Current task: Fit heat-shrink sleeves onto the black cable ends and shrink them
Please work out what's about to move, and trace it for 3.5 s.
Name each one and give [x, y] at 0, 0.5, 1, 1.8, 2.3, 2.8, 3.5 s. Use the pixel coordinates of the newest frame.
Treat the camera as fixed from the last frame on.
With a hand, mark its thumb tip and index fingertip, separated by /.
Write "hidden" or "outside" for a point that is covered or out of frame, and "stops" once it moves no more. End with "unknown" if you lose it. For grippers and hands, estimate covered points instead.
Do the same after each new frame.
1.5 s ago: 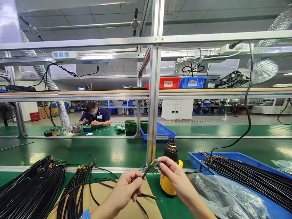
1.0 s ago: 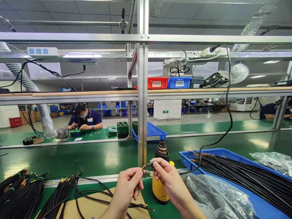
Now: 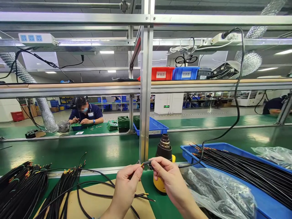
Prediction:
black cable with stripped ends: [136, 170] [138, 170] [139, 176] [140, 183] [137, 178] [139, 181] [137, 180]
black heat-shrink sleeve: [147, 162] [143, 166] [144, 173] [149, 177] [147, 169] [147, 173] [142, 175]
left hand: [142, 168]/[146, 171] [141, 172]/[142, 163] [144, 177]/[143, 159] [148, 189]/[144, 160] [136, 182]/[134, 188] [140, 181]/[137, 194] [140, 179]/[135, 189]
right hand: [152, 162]/[149, 163] [146, 166]/[144, 166] [146, 170]/[144, 172] [145, 181]/[144, 180] [144, 171]/[142, 174] [143, 177]/[141, 176] [139, 177]/[139, 177]

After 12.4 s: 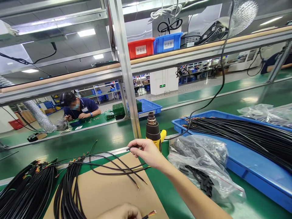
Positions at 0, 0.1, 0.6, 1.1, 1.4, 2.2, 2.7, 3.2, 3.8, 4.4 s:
black cable with stripped ends: hidden [134, 196] [118, 157] [119, 159] [120, 159] [120, 164] [119, 164] [120, 160] stops
black heat-shrink sleeve: [129, 148] [130, 146] [127, 148] [125, 151] [125, 152] [123, 160] [125, 159] [125, 156] stops
right hand: [131, 149]/[128, 149] [132, 148]/[129, 147] [128, 147]/[129, 150] [126, 150]/[127, 151] [126, 150]/[127, 152] [122, 157]/[125, 160] [122, 163]/[122, 162] [121, 159]/[122, 159] stops

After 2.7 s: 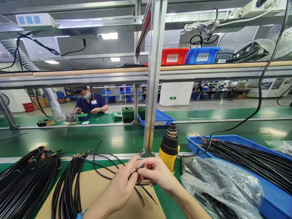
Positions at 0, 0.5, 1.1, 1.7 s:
left hand: [137, 172]/[140, 157] [134, 167]/[134, 175] [134, 167]/[135, 178] [136, 167]/[137, 176]

